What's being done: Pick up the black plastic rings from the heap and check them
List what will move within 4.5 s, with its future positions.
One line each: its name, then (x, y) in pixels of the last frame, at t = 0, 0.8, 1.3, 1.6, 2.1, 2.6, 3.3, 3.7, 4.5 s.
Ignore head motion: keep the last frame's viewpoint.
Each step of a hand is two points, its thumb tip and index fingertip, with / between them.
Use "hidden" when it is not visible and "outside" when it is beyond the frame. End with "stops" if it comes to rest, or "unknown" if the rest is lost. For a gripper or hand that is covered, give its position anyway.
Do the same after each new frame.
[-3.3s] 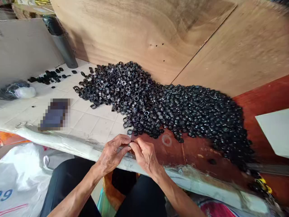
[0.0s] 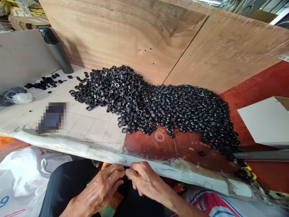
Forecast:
left hand: (119, 180)/(127, 179) (126, 134)/(125, 131) stops
right hand: (127, 169)/(132, 176) (128, 137)/(129, 135) (126, 134)/(128, 130) (129, 134)/(126, 129) (129, 133)/(128, 132) (129, 133)/(128, 130) (129, 135)/(126, 135) (128, 132)/(127, 132) (129, 132)/(127, 133)

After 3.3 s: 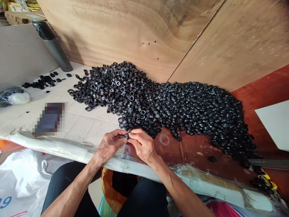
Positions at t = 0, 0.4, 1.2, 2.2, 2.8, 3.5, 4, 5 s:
black plastic ring: (127, 136) (127, 134) (127, 135) (127, 135) (124, 150) hidden hidden hidden
black plastic ring: hidden hidden hidden hidden (121, 125) (121, 132) (122, 136) (122, 135)
left hand: (129, 139)/(128, 134) (129, 137)/(127, 133) (127, 137)/(127, 134) (127, 137)/(127, 133) (121, 152)/(125, 148) (120, 135)/(122, 133) (121, 139)/(120, 134) (120, 138)/(120, 133)
right hand: (131, 139)/(127, 139) (130, 136)/(128, 135) (130, 135)/(129, 137) (130, 140)/(132, 142) (126, 153)/(127, 152) (129, 137)/(124, 131) (129, 138)/(124, 132) (129, 138)/(129, 132)

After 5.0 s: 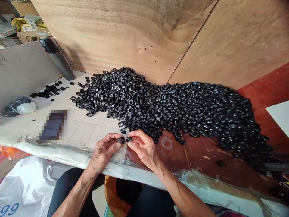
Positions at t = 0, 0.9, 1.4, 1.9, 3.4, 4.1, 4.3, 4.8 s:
left hand: (120, 144)/(120, 138) (124, 146)/(124, 142) stops
right hand: (129, 143)/(129, 137) (128, 145)/(124, 143) (127, 144)/(124, 143) (127, 144)/(124, 142) (129, 142)/(126, 136) (128, 143)/(127, 142) (126, 143)/(126, 146) (127, 145)/(124, 141)

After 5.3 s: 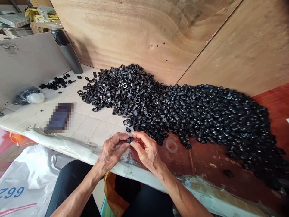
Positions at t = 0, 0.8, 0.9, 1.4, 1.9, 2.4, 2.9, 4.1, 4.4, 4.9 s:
black plastic ring: (130, 140) (129, 142) (130, 143) (129, 140) (130, 141) (132, 185) hidden hidden hidden hidden
black plastic oval insert: (131, 140) (130, 142) (131, 143) (130, 140) (131, 141) (133, 185) hidden hidden hidden hidden
black plastic ring: (128, 130) (128, 130) (128, 130) (128, 130) (128, 130) (128, 130) (125, 132) (131, 141) stops
left hand: (127, 143)/(129, 139) (129, 145)/(132, 142) (129, 144)/(132, 141) (127, 143)/(128, 138) (127, 145)/(129, 140) (130, 185)/(135, 185) (128, 134)/(128, 130) (132, 145)/(128, 140) (133, 148)/(130, 142) (133, 146)/(130, 142)
right hand: (134, 142)/(131, 137) (133, 138)/(136, 149) (132, 140)/(133, 143) (132, 142)/(135, 150) (133, 145)/(131, 143) (135, 173)/(139, 181) (137, 138)/(135, 138) (134, 143)/(132, 140) (135, 142)/(136, 148) (134, 143)/(132, 142)

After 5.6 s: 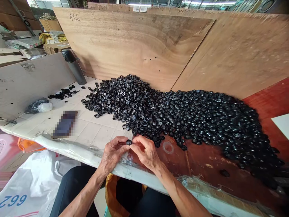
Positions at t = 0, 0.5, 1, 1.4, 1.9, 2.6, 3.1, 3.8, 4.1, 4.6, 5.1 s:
black plastic ring: (129, 142) (130, 155) hidden hidden hidden hidden hidden hidden hidden hidden hidden
black plastic ring: hidden hidden hidden (132, 135) (136, 137) (133, 141) (135, 142) (134, 143) (133, 141) (132, 142) (133, 158)
left hand: (130, 146)/(127, 142) (128, 157)/(132, 155) (135, 135)/(137, 133) (126, 137)/(127, 137) (133, 137)/(135, 134) (132, 144)/(136, 138) (133, 146)/(135, 139) (134, 147)/(134, 142) (134, 145)/(134, 141) (134, 144)/(133, 141) (131, 160)/(134, 155)
right hand: (132, 145)/(134, 149) (132, 154)/(136, 160) (141, 140)/(139, 139) (140, 144)/(139, 142) (142, 141)/(143, 139) (136, 144)/(136, 142) (137, 144)/(137, 140) (137, 144)/(135, 145) (137, 143)/(134, 143) (136, 145)/(135, 142) (134, 158)/(139, 165)

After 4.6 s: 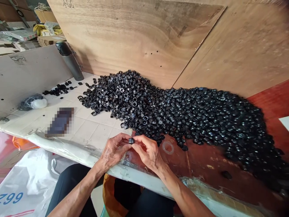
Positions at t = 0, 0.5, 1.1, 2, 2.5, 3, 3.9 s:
black plastic ring: (131, 141) (131, 158) hidden hidden hidden hidden hidden
black plastic ring: hidden hidden hidden (123, 134) (116, 133) (128, 137) (129, 137)
black plastic oval insert: hidden hidden (137, 135) (138, 136) (136, 136) (132, 136) (132, 136)
left hand: (132, 144)/(132, 140) (129, 160)/(132, 155) (124, 143)/(124, 141) (123, 135)/(121, 137) (119, 135)/(120, 132) (129, 135)/(129, 134) (130, 140)/(129, 136)
right hand: (134, 144)/(134, 142) (132, 159)/(137, 166) (138, 139)/(137, 134) (136, 138)/(136, 137) (137, 139)/(133, 137) (132, 140)/(130, 135) (132, 140)/(130, 136)

